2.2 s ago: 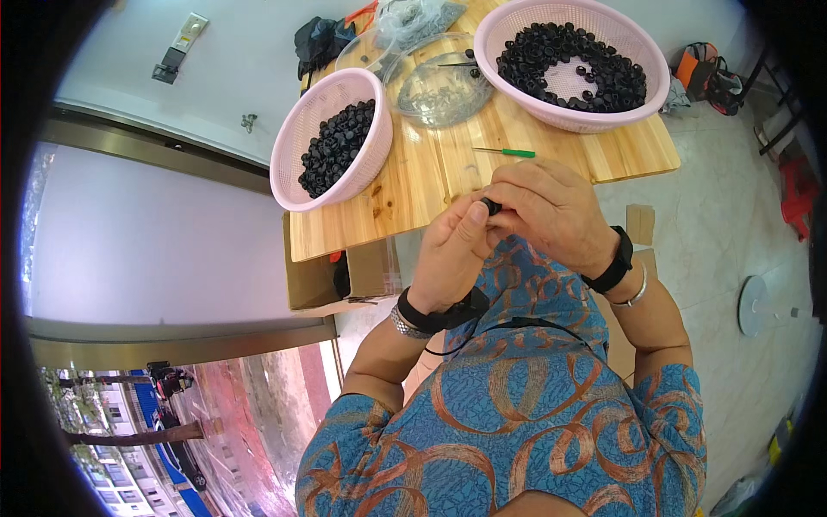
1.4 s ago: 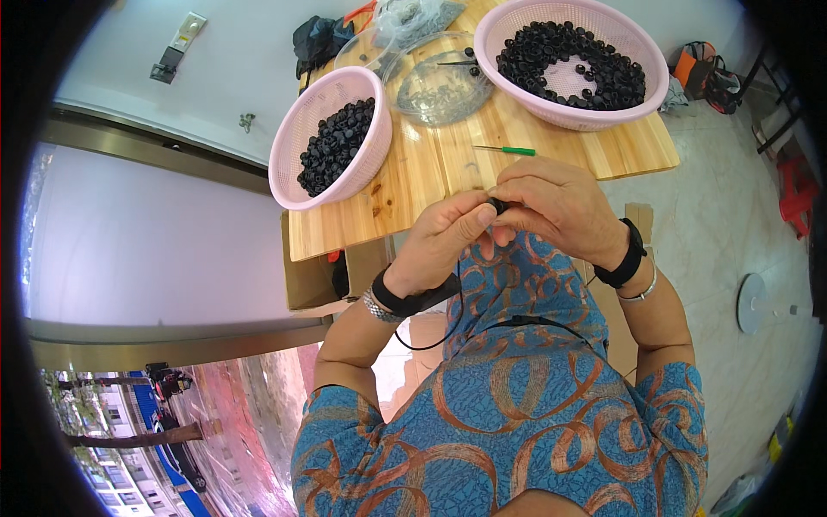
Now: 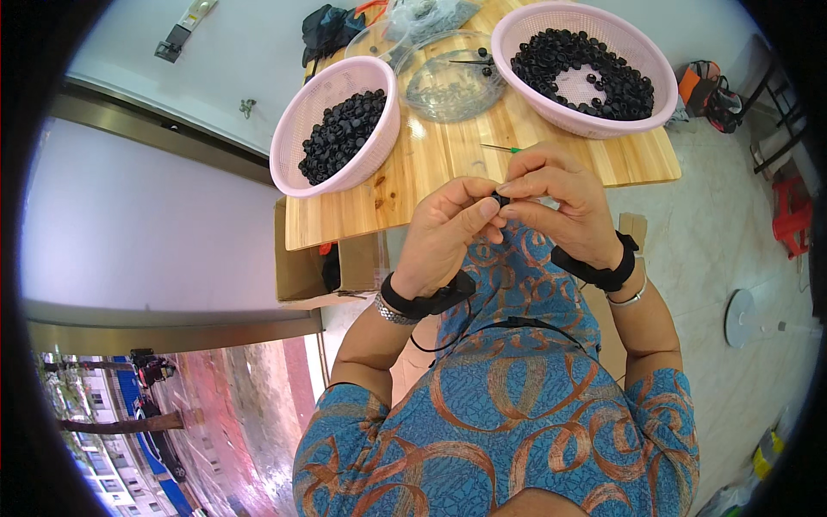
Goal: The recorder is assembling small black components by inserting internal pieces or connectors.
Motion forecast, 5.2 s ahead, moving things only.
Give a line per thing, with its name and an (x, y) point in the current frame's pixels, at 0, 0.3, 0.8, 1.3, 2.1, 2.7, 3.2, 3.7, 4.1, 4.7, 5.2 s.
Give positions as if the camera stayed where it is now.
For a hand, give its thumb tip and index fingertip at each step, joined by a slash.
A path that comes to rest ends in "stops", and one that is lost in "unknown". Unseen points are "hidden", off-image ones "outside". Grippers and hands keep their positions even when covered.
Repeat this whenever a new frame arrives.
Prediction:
round black plastic component: (500, 199) (471, 194) (428, 190) (428, 210) (425, 206) (413, 203) (418, 205) (417, 180) (426, 178) (433, 161) (434, 185)
small green-handled screwdriver: (510, 149) (510, 149) (504, 155) (448, 210) (445, 212) (440, 200) (434, 206) (447, 189) (447, 184) hidden hidden
left hand: (488, 202)/(500, 193) (466, 204)/(475, 188) (417, 201)/(427, 183) (413, 218)/(434, 198) (437, 216)/(442, 200) (404, 211)/(420, 183) (407, 210)/(427, 193) (408, 191)/(420, 174) (415, 186)/(428, 174) (432, 168)/(425, 155) (421, 187)/(452, 189)
right hand: (513, 214)/(509, 188) (505, 188)/(499, 174) (512, 156)/(513, 150) (467, 215)/(461, 206) (474, 237)/(462, 222) (471, 213)/(454, 196) (466, 222)/(448, 210) (452, 202)/(445, 189) (466, 191)/(454, 177) (455, 187)/(441, 151) (477, 203)/(438, 172)

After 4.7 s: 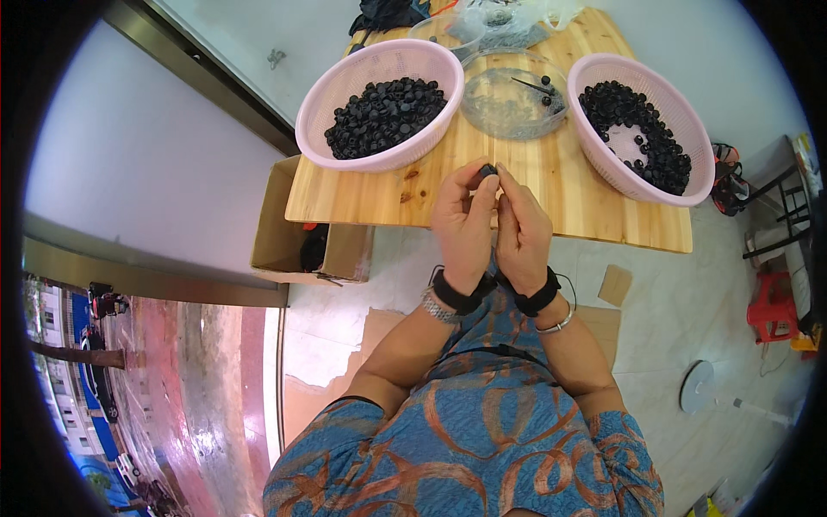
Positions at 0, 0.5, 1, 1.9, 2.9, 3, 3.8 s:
round black plastic component: (487, 172) (486, 197) (489, 191) (492, 211) (501, 221) (500, 223) (480, 205)
left hand: (485, 179)/(480, 162) (475, 195)/(501, 206) (486, 196)/(495, 187) (498, 222)/(500, 215) (500, 229)/(505, 211) (501, 231)/(504, 212) (485, 218)/(481, 201)
right hand: (501, 204)/(503, 165) (521, 227)/(500, 186) (503, 220)/(502, 187) (534, 245)/(507, 203) (531, 244)/(511, 203) (532, 244)/(509, 204) (525, 236)/(509, 212)

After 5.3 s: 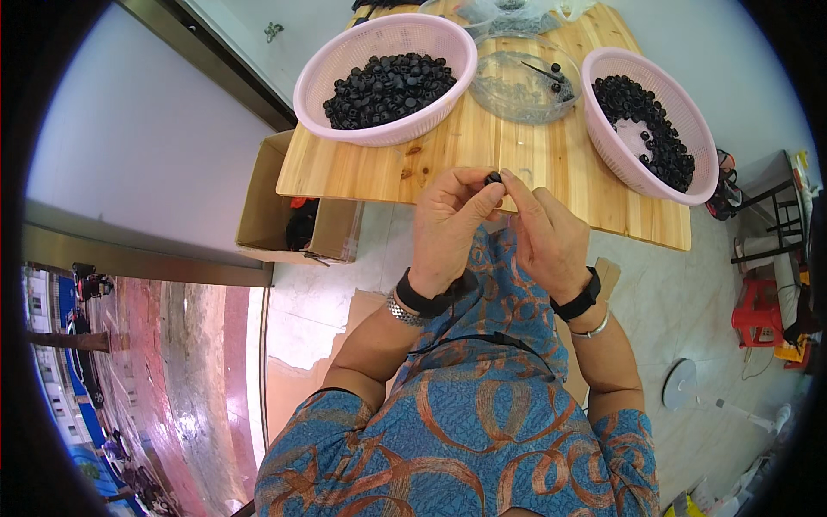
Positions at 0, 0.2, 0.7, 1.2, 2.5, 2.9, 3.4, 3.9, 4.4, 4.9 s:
round black plastic component: (492, 178) (496, 170) (475, 183) (502, 210) hidden (496, 211) (511, 227) (521, 227) stops
small green-handled screwdriver: hidden (514, 192) (546, 156) (558, 164) stops
left hand: (493, 189)/(494, 173) (488, 179)/(492, 165) (479, 196)/(467, 175) (485, 224)/(487, 203) (512, 233)/(499, 236) (482, 194)/(499, 217) (499, 207)/(516, 235) (507, 206)/(533, 233) (511, 217)/(521, 240) (507, 216)/(518, 236)
right hand: (526, 215)/(510, 172) (515, 207)/(510, 171) (556, 168)/(552, 157) (493, 215)/(511, 222) (524, 224)/(500, 248) (497, 224)/(504, 227) (510, 241)/(518, 219) (526, 245)/(522, 211) (520, 246)/(530, 222) (520, 247)/(533, 227)

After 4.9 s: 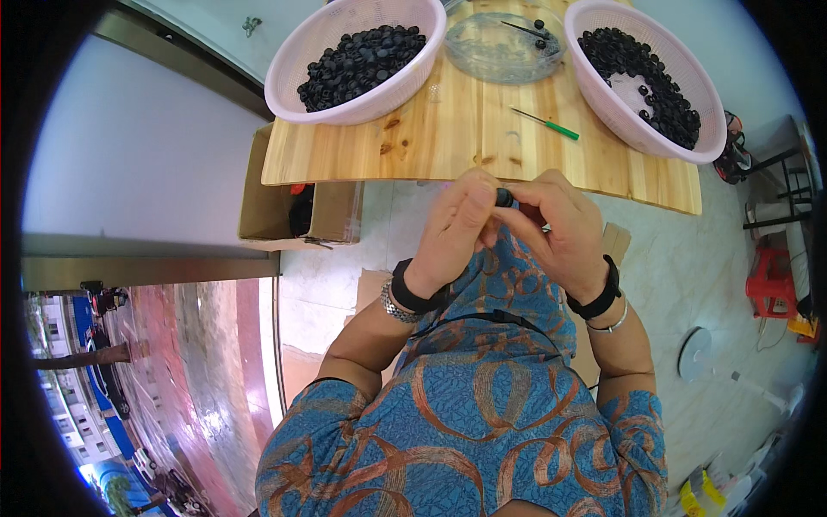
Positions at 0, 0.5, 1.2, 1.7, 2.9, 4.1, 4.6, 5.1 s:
small black plastic cap: hidden hidden hidden hidden hidden (421, 172) (481, 165) (514, 185)
tiny metal spring: hidden hidden hidden hidden hidden hidden (489, 164) (514, 172)
left hand: (487, 182)/(504, 203) (488, 184)/(504, 196) (345, 6)/outside outside (425, 81)/(430, 66) (405, 180)/(416, 165) (467, 178)/(474, 154) (507, 201)/(506, 175)
right hand: (505, 216)/(517, 192) (504, 213)/(514, 195) (529, 188)/(536, 155) (541, 201)/(546, 175) (506, 48)/(510, 42) (476, 15)/(476, 14) (506, 160)/(505, 148) (532, 191)/(535, 180)

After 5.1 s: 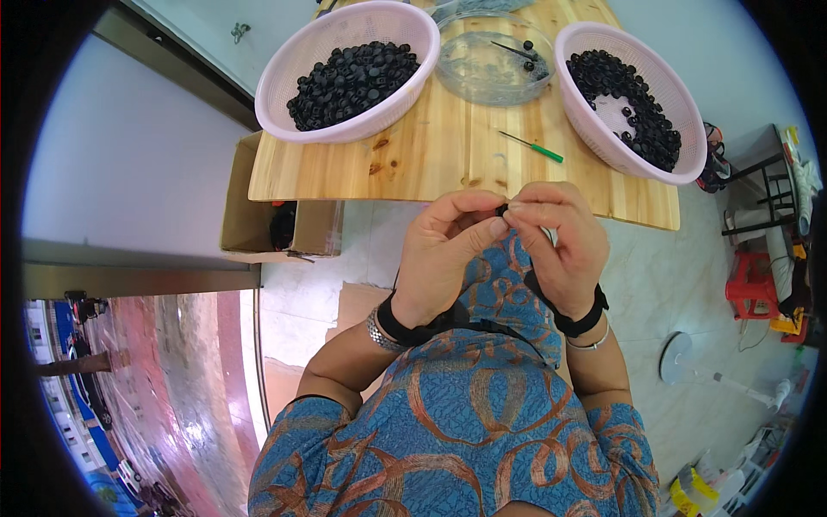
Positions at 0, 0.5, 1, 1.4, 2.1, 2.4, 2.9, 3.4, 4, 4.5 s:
small black plastic cap: (501, 209) (525, 208) (624, 234) (649, 245) (667, 241) (669, 246) (664, 243) (654, 234) (601, 226) (558, 221)
tiny metal spring: (502, 198) (524, 206) (626, 235) (650, 243) (666, 239) (669, 244) (665, 240) (654, 231) (597, 226) (548, 219)
hollow black plastic housing: hidden hidden hidden hidden hidden (635, 144) (531, 236) (520, 221) (546, 209) (532, 209)
left hand: (495, 225)/(494, 200) (506, 212)/(513, 199) (607, 143)/(604, 135) (628, 104)/(634, 99) (653, 98)/(653, 90) (633, 158)/(639, 140) (530, 245)/(535, 224) (520, 233)/(522, 202) (539, 224)/(542, 187) (523, 224)/(527, 194)
right hand: (519, 217)/(523, 206) (532, 223)/(537, 194) (623, 245)/(628, 221) (652, 255)/(654, 237) (667, 252)/(672, 231) (672, 259)/(673, 231) (672, 256)/(671, 228) (659, 248)/(656, 222) (603, 238)/(602, 214) (557, 239)/(559, 215)

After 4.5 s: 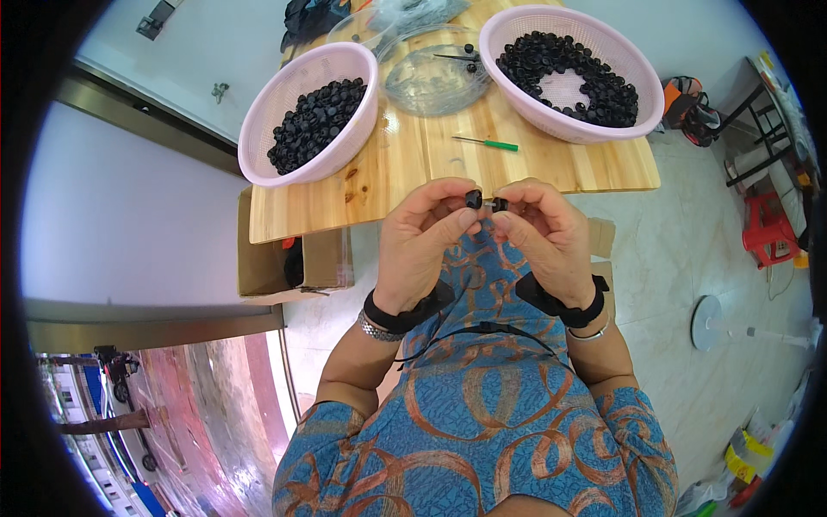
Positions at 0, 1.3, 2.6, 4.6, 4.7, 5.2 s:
small black plastic cap: (500, 204) (495, 209) (482, 214) (492, 243) (492, 243) (497, 248)
hollow black plastic housing: (473, 199) (469, 205) (461, 207) (487, 238) (487, 239) (493, 250)
left hand: (466, 215)/(466, 187) (460, 216)/(466, 188) (450, 220)/(457, 188) (468, 245)/(474, 223) (468, 245)/(476, 225) (479, 252)/(486, 233)
right hand: (502, 221)/(501, 198) (499, 225)/(503, 204) (493, 232)/(498, 216) (505, 261)/(517, 246) (505, 262)/(516, 249) (501, 270)/(513, 239)

